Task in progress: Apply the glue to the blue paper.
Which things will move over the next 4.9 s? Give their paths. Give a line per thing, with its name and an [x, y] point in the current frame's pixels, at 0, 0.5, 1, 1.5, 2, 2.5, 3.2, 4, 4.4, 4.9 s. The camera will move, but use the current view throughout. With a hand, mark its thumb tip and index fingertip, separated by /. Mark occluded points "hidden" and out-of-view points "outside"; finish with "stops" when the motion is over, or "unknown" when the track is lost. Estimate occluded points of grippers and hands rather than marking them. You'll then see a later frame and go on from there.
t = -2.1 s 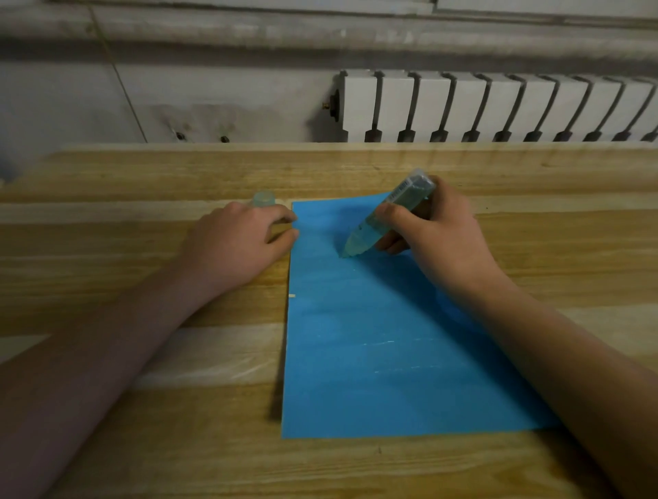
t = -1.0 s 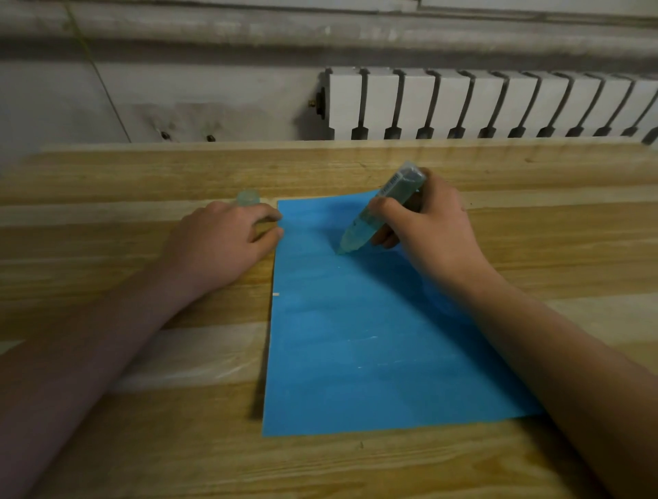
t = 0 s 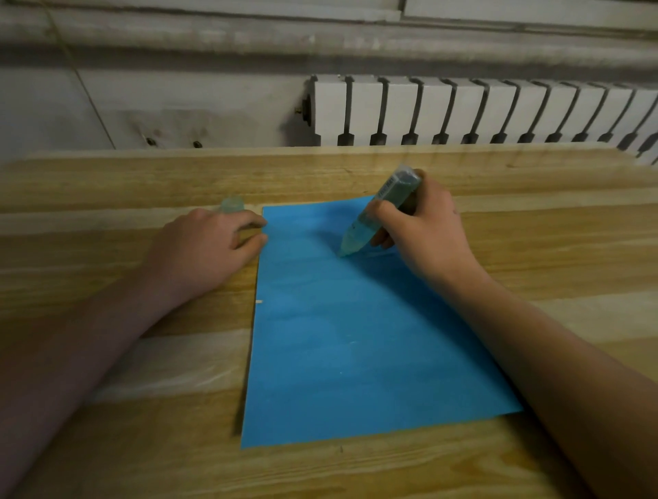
clear glue pen: [379, 211] [385, 209] [398, 211] [401, 213] [411, 212] [418, 211] [427, 210] [440, 210] [443, 210] [451, 208]
right hand: [372, 205]/[385, 203] [378, 201]/[389, 198] [391, 201]/[401, 197] [395, 204]/[408, 201] [407, 202]/[416, 195] [410, 199]/[423, 189] [420, 197]/[433, 193] [436, 192]/[446, 192] [439, 194]/[447, 195] [444, 195]/[450, 194]

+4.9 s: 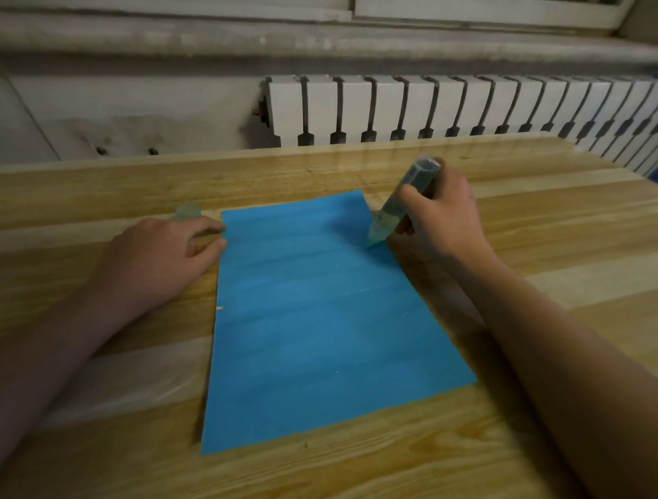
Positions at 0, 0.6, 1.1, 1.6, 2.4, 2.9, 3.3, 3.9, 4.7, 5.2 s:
clear glue pen: [404, 202] [413, 199] [424, 183] [325, 217] [276, 244] [281, 244] [284, 242] [297, 239] [302, 237] [308, 235]
right hand: [396, 190]/[403, 188] [402, 186]/[412, 187] [415, 169]/[421, 167] [320, 200]/[327, 199] [271, 248]/[282, 238] [275, 248]/[287, 239] [277, 245]/[292, 236] [291, 239]/[304, 231] [295, 238]/[309, 231] [301, 235]/[314, 226]

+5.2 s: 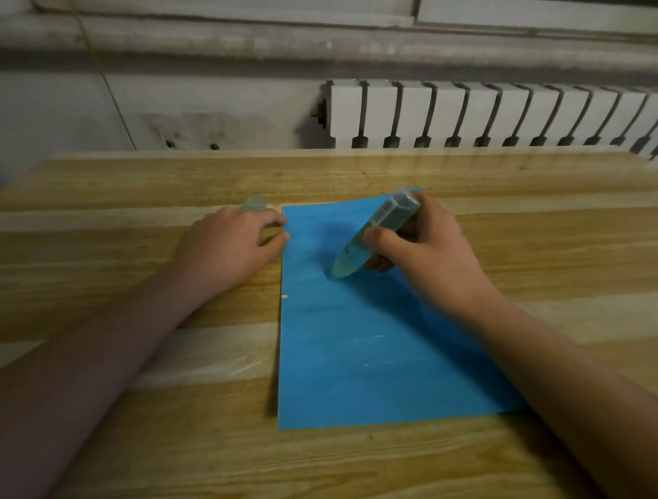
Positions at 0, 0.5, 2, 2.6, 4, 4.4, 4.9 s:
clear glue pen: [374, 235] [379, 234] [394, 231] [401, 229] [424, 224] [432, 222] [438, 222]
right hand: [368, 234]/[380, 226] [374, 232]/[384, 225] [385, 224]/[398, 214] [395, 221]/[404, 213] [416, 215]/[423, 208] [424, 214]/[431, 208] [423, 215]/[440, 207]

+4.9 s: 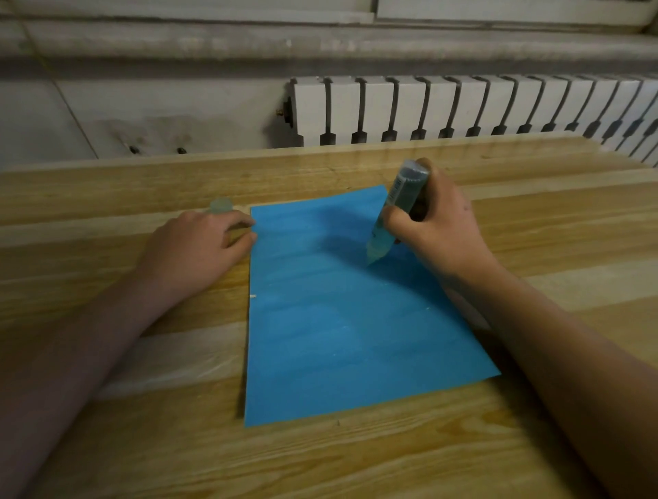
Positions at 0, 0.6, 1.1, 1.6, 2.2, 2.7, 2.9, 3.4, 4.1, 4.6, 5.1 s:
clear glue pen: [397, 212] [403, 213] [411, 216] [422, 212] [436, 209] [440, 209] [443, 208] [449, 205] [422, 193] [336, 231] [312, 253]
right hand: [382, 206]/[399, 197] [377, 223]/[400, 194] [388, 220]/[412, 196] [403, 214]/[421, 197] [416, 209]/[437, 193] [420, 206]/[441, 189] [422, 205]/[444, 189] [426, 202]/[445, 188] [398, 194]/[422, 174] [325, 226]/[341, 221] [305, 257]/[319, 248]

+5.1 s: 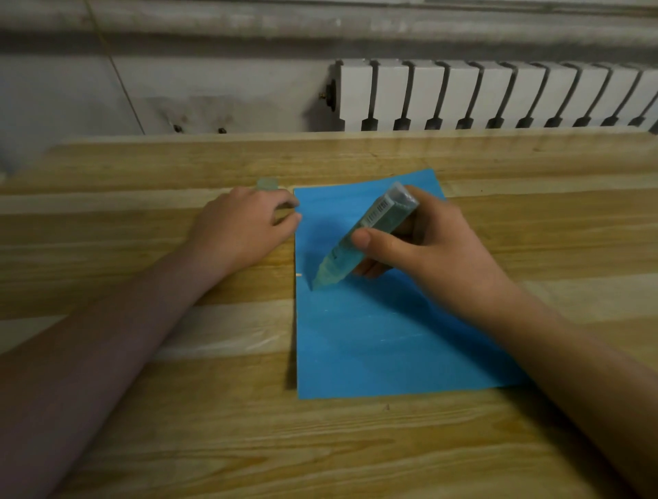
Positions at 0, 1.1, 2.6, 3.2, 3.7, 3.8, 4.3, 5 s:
clear glue pen: [364, 236] [368, 238] [388, 232] [394, 231] [401, 228] [402, 228] [407, 226] [417, 225]
right hand: [358, 239]/[370, 231] [358, 243]/[374, 234] [375, 233]/[395, 225] [381, 228]/[399, 222] [387, 226]/[405, 220] [389, 226]/[406, 219] [396, 222]/[411, 219] [406, 219]/[418, 216]

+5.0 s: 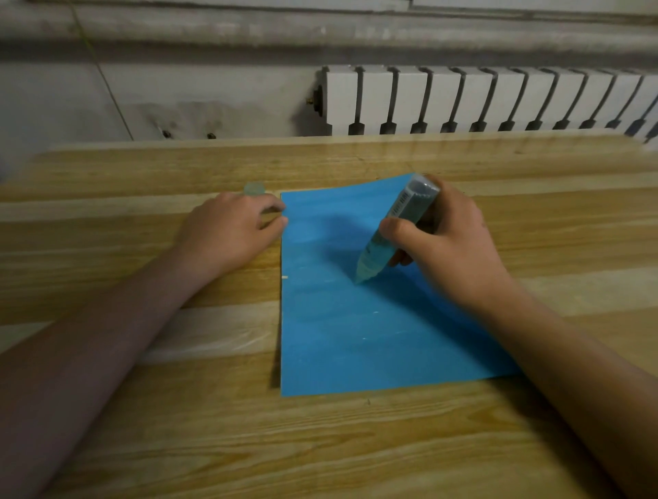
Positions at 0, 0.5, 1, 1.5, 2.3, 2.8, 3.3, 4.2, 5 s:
clear glue pen: [397, 227] [401, 227] [407, 226] [414, 223] [418, 225] [431, 228] [440, 227] [450, 227] [461, 225]
right hand: [385, 222]/[398, 219] [390, 219]/[400, 217] [395, 218]/[406, 212] [399, 215]/[414, 210] [393, 229]/[416, 204] [399, 238]/[430, 207] [412, 231]/[442, 213] [422, 227]/[447, 211] [435, 227]/[456, 207]

